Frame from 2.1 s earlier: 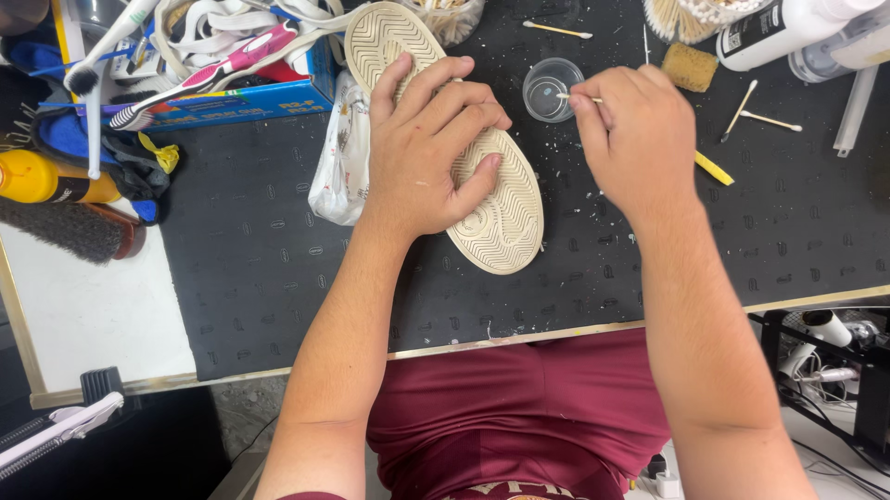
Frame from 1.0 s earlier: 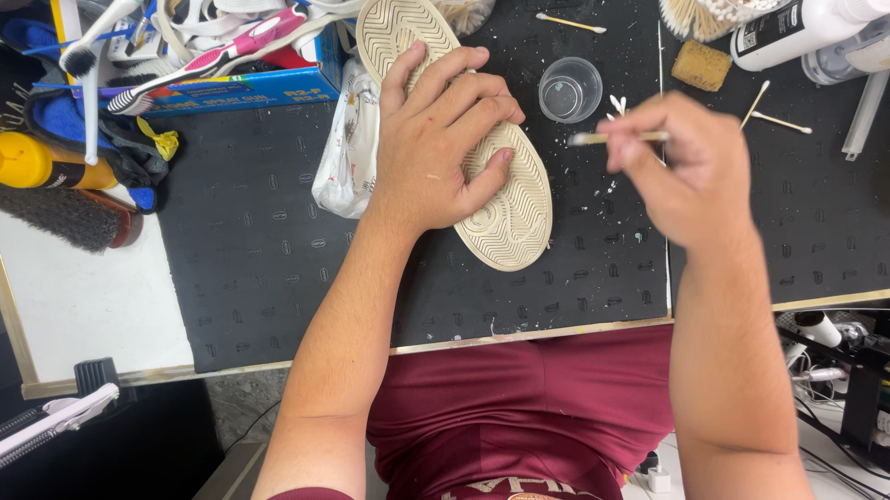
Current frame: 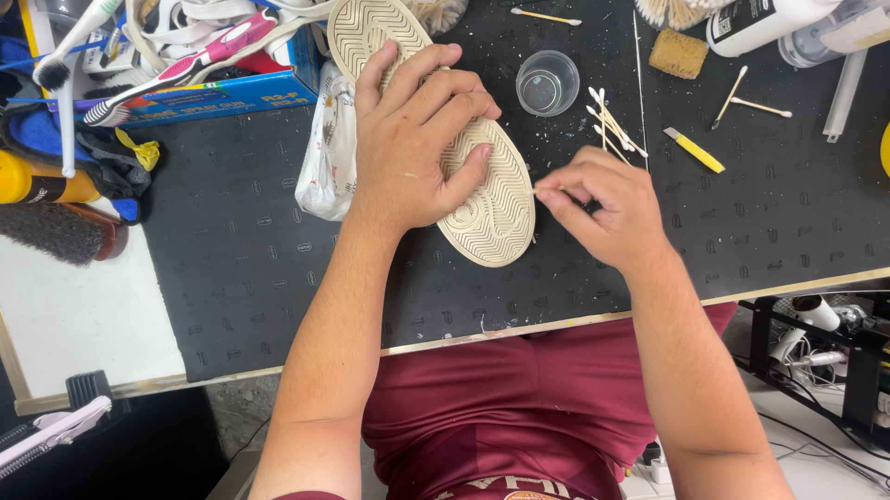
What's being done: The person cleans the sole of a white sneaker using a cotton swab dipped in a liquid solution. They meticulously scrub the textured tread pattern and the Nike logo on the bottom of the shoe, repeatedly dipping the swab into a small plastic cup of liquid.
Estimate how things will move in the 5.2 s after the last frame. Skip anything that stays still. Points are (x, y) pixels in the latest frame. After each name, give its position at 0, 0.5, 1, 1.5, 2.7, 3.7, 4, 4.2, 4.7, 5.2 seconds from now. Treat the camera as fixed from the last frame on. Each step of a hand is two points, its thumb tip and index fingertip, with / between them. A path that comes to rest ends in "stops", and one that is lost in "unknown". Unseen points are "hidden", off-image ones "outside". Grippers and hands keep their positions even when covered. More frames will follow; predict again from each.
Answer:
wooden cotton swab: (567, 193) (566, 202) (565, 197) (564, 182) (563, 178) (570, 196) (570, 189) (567, 173) (565, 172) (566, 199)

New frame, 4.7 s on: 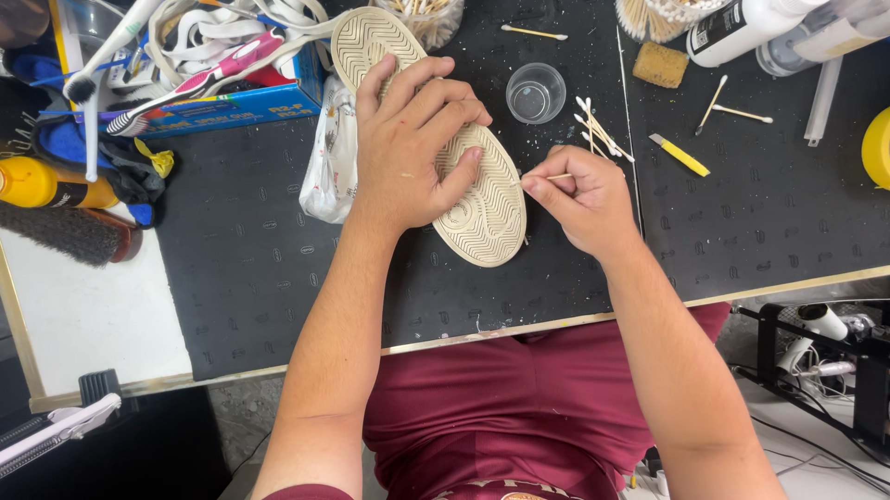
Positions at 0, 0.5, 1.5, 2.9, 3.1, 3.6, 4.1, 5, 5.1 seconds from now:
wooden cotton swab: (553, 178) (554, 204) (566, 91) (557, 209) (557, 205) (556, 192) (558, 207) (548, 88) (564, 88)
left hand: (480, 154)/(479, 125) (476, 158)/(478, 127) (478, 157)/(482, 124) (458, 148)/(484, 111) (460, 148)/(486, 110) (460, 146)/(486, 108) stops
right hand: (531, 187)/(534, 190) (533, 203)/(534, 205) (559, 96)/(560, 88) (561, 208)/(551, 203) (544, 209)/(545, 201) (536, 201)/(537, 195) (540, 209)/(542, 205) (533, 83)/(546, 84) (543, 92)/(554, 92)

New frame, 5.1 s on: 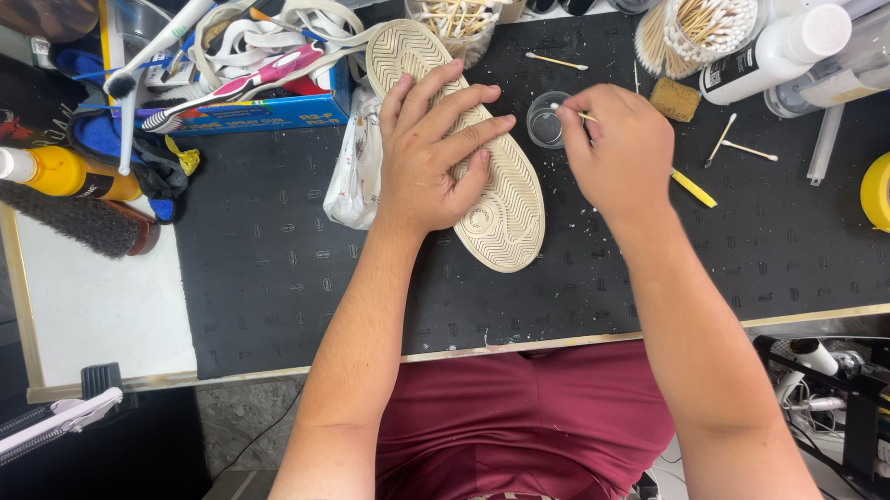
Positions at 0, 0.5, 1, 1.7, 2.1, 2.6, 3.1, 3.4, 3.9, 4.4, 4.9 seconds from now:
wooden cotton swab: (583, 115) (585, 204) (571, 208) (589, 211) (575, 207) (572, 203) (568, 207) (569, 201) (570, 209) (586, 142) (563, 110)
left hand: (483, 157)/(511, 126) (485, 160)/(509, 124) (479, 163)/(498, 127) (481, 162)/(510, 125) (471, 156)/(501, 125) (475, 154)/(491, 142) stops
right hand: (562, 117)/(573, 118) (565, 207)/(567, 204) (552, 212)/(555, 209) (572, 215)/(575, 213) (556, 211)/(560, 207) (554, 207)/(556, 205) (552, 215)/(552, 212) (552, 208)/(552, 205) (555, 210)/(555, 207) (567, 142)/(577, 143) (545, 114)/(557, 111)

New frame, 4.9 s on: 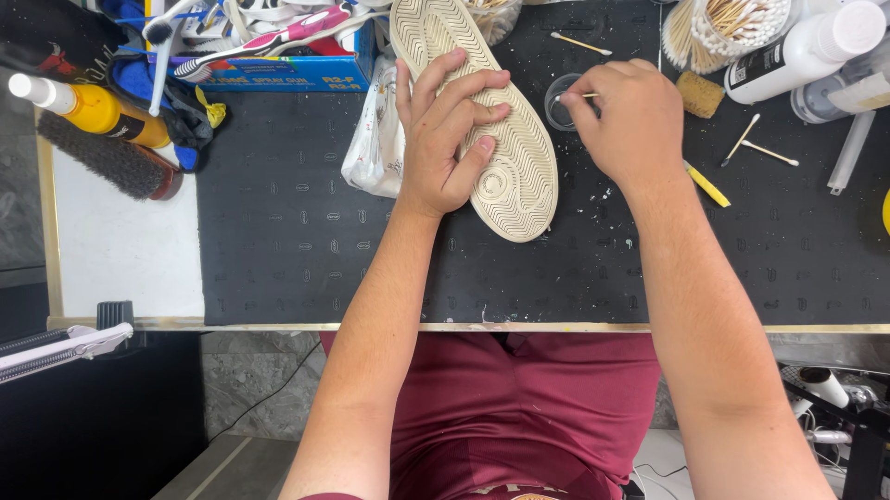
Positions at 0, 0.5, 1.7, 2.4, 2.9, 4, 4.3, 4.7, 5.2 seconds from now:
wooden cotton swab: (585, 96) (594, 188) (587, 194) (584, 200) (583, 195) (582, 206) (587, 196) (586, 195) (592, 185)
right hand: (567, 99)/(579, 97) (578, 191)/(580, 187) (567, 200)/(568, 198) (566, 207)/(568, 204) (564, 201)/(565, 200) (566, 208)/(568, 206) (569, 198)/(571, 195) (571, 196)/(570, 195) (574, 190)/(575, 188)

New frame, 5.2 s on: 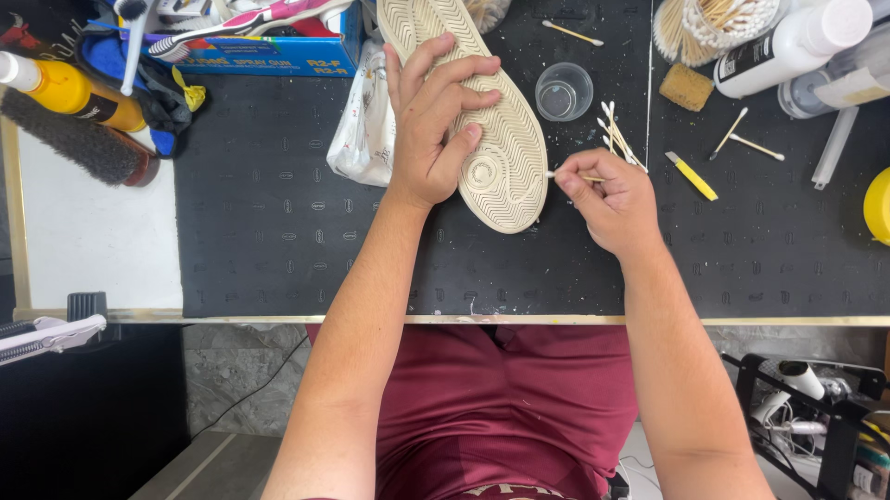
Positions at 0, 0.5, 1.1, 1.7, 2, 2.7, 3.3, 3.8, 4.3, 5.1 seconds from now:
wooden cotton swab: (578, 176) (578, 182) (578, 180) (571, 212) (575, 206) (576, 201) (578, 194) (577, 184) (573, 201) outside
left hand: (479, 128)/(493, 109) (478, 126)/(493, 105) (479, 126)/(493, 107) (478, 127)/(492, 107) (478, 127)/(494, 108) (477, 124)/(493, 107) (478, 126)/(493, 105) (479, 129)/(495, 106) (480, 126)/(495, 90) (482, 128)/(495, 97)
right hand: (561, 181)/(562, 179) (560, 181)/(560, 178) (560, 180)/(558, 180) (549, 214)/(554, 209) (551, 203)/(555, 200) (557, 200)/(559, 199) (561, 187)/(561, 188) (559, 183)/(560, 181) (557, 198)/(558, 197) outside

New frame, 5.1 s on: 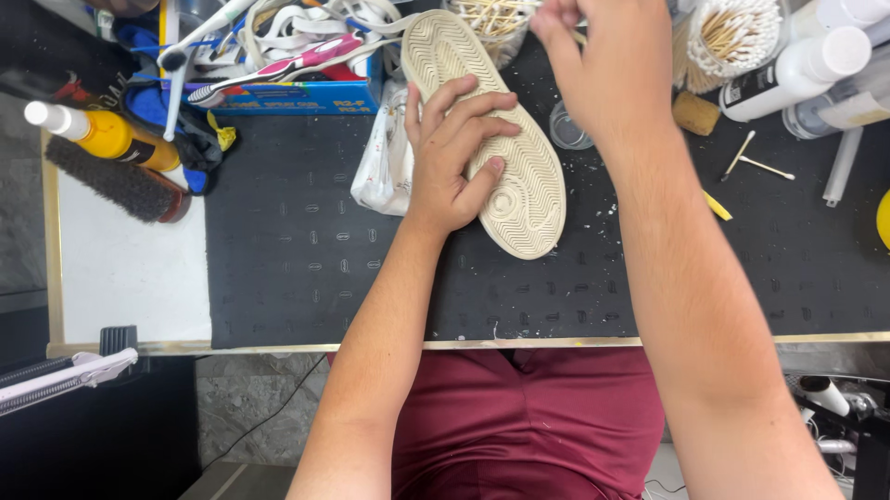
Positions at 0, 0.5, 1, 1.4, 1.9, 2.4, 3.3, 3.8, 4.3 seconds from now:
wooden cotton swab: hidden hidden (632, 151) (620, 106) (608, 116) (631, 123) (586, 246) (616, 167) (599, 134)
right hand: (538, 24)/(561, 28) (627, 149)/(644, 134) (627, 156)/(632, 143) (615, 111)/(626, 103) (602, 120)/(604, 116) (624, 127)/(631, 126) (573, 244)/(576, 239) (604, 170)/(611, 166) (600, 134)/(605, 130)

